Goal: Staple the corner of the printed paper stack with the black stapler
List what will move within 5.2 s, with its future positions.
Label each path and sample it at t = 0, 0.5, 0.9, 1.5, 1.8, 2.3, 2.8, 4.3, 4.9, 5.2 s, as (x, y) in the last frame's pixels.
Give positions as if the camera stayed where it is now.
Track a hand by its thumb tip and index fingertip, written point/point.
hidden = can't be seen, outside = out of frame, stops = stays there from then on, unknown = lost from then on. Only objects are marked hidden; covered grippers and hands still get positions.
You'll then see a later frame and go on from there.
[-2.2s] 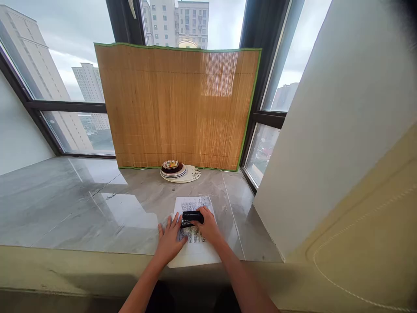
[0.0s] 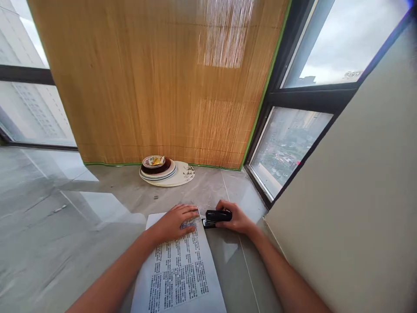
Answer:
black stapler: (217, 218) (215, 220) (217, 219) (213, 216) (211, 217) (217, 215) (221, 199) (196, 236) stops
left hand: (196, 228)/(202, 216) (197, 234)/(205, 218) (194, 250)/(209, 233) (195, 250)/(209, 232) (194, 251)/(209, 233) (194, 250)/(209, 230) (191, 227)/(199, 223) (185, 209)/(190, 210) stops
right hand: (215, 224)/(217, 215) (213, 220)/(205, 211) (214, 218)/(205, 211) (211, 219)/(201, 213) (211, 219)/(200, 215) (216, 220)/(208, 205) (219, 202)/(222, 198) (213, 234)/(227, 223) (212, 235)/(227, 225) (207, 229)/(215, 224)

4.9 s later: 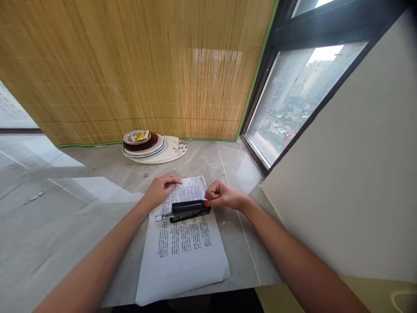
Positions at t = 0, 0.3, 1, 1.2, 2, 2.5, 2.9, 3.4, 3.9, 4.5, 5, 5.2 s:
black stapler: (190, 210) (190, 210) (200, 179) (196, 182) (194, 187) (188, 211) (187, 215) (188, 216) (188, 216) (188, 216) (198, 189) (198, 189)
small strip of staples: hidden hidden hidden hidden (173, 182) (173, 179) (181, 187) (181, 188) (194, 180) (208, 171) stops
left hand: (176, 185)/(182, 185) (176, 184)/(182, 185) (178, 179)/(184, 176) (178, 180)/(184, 176) (175, 179)/(181, 174) (174, 178)/(179, 172) (181, 185)/(184, 177) (183, 188)/(184, 179) (149, 180)/(150, 173) (147, 179)/(151, 176) (166, 171)/(164, 171) (170, 172)/(169, 170)
right hand: (206, 207)/(222, 196) (201, 203)/(209, 197) (208, 185)/(202, 177) (212, 184)/(198, 181) (205, 191)/(193, 192) (192, 221)/(186, 208) (191, 221)/(188, 210) (189, 211)/(179, 192) (214, 174)/(210, 168) (197, 204)/(191, 193) (198, 195)/(196, 185) (199, 196)/(196, 185)

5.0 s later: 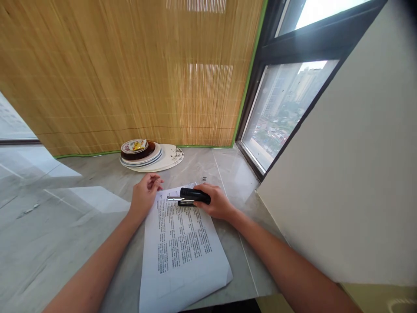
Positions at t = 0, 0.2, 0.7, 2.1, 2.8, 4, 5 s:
black stapler: (194, 197) (194, 196) (191, 203) (196, 199) (199, 201) (195, 218) (195, 218)
left hand: (162, 179)/(160, 179) (166, 181)/(166, 178) (168, 181)/(170, 176) (182, 203)/(182, 201) (181, 203)/(181, 199) (131, 175)/(130, 181) (178, 194)/(183, 192)
right hand: (195, 203)/(192, 192) (195, 203)/(192, 193) (193, 209)/(189, 199) (197, 205)/(196, 196) (200, 208)/(198, 198) (179, 197)/(178, 184) (184, 205)/(190, 201)

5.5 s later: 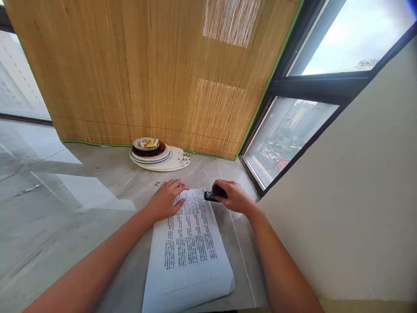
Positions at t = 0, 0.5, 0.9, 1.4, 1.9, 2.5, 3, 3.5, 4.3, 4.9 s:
black stapler: (216, 194) (218, 202) (220, 205) (214, 203) (212, 205) (215, 205) (218, 204) (224, 188) (182, 199) (184, 200)
left hand: (184, 199)/(190, 192) (193, 224)/(210, 215) (191, 228)/(212, 221) (190, 228)/(212, 219) (190, 227)/(212, 219) (190, 228)/(213, 220) (189, 228)/(212, 218) (188, 225)/(208, 209) (169, 182)/(173, 182) (174, 187)/(179, 189)
right hand: (216, 197)/(215, 194) (220, 207)/(216, 205) (204, 189)/(214, 204) (203, 190)/(208, 201) (202, 191)/(207, 200) (204, 192)/(205, 199) (204, 191)/(207, 197) (221, 193)/(224, 190) (182, 207)/(185, 203) (184, 208)/(179, 200)

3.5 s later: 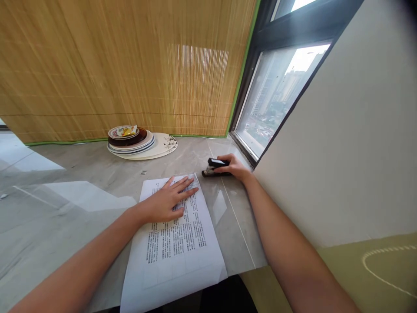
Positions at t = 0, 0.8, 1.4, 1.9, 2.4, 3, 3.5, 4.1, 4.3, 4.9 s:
black stapler: (216, 167) (173, 184) (175, 185) (180, 185) (176, 184) (178, 170) (176, 195) stops
printed paper stack: (173, 230) (173, 230) (178, 217) stops
left hand: (181, 208)/(200, 189) (153, 169)/(157, 168) (161, 174)/(167, 175) (152, 170)/(160, 168) (145, 164)/(152, 161) (147, 162)/(158, 161) (149, 153)/(165, 160) (152, 161)/(153, 163) (143, 175)/(143, 170) (146, 175)/(150, 174)
right hand: (212, 171)/(215, 169) (171, 192)/(174, 188) (173, 193)/(168, 185) (193, 182)/(183, 175) (177, 192)/(174, 183) (184, 172)/(174, 169) (171, 188)/(165, 182) (192, 162)/(188, 159) (211, 162)/(207, 160) (190, 172)/(189, 173)

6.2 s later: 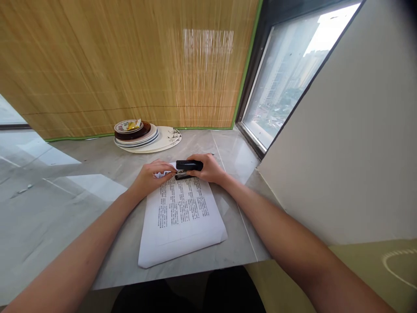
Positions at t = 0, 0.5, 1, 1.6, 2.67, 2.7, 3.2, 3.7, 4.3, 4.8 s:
black stapler: (188, 168) (190, 167) (190, 166) (190, 165) (196, 164) (196, 163) (185, 170) (208, 155) (205, 159) (206, 163)
printed paper stack: (180, 207) (180, 207) (180, 207) (180, 207) (180, 207) (180, 207) (180, 207) (176, 207) (163, 211) (165, 212)
left hand: (175, 173)/(177, 173) (176, 174)/(177, 174) (177, 176)/(178, 173) (174, 171)/(176, 170) (174, 171)/(175, 171) (173, 171)/(175, 171) (173, 170)/(170, 169) (180, 183)/(185, 175) (181, 183)/(184, 172) (185, 193)/(195, 180)
right hand: (187, 173)/(185, 164) (188, 171)/(187, 163) (188, 171)/(187, 162) (188, 170)/(186, 162) (193, 169)/(192, 160) (194, 168)/(193, 160) (182, 176)/(180, 166) (203, 159)/(205, 152) (201, 163)/(201, 156) (202, 169)/(201, 160)

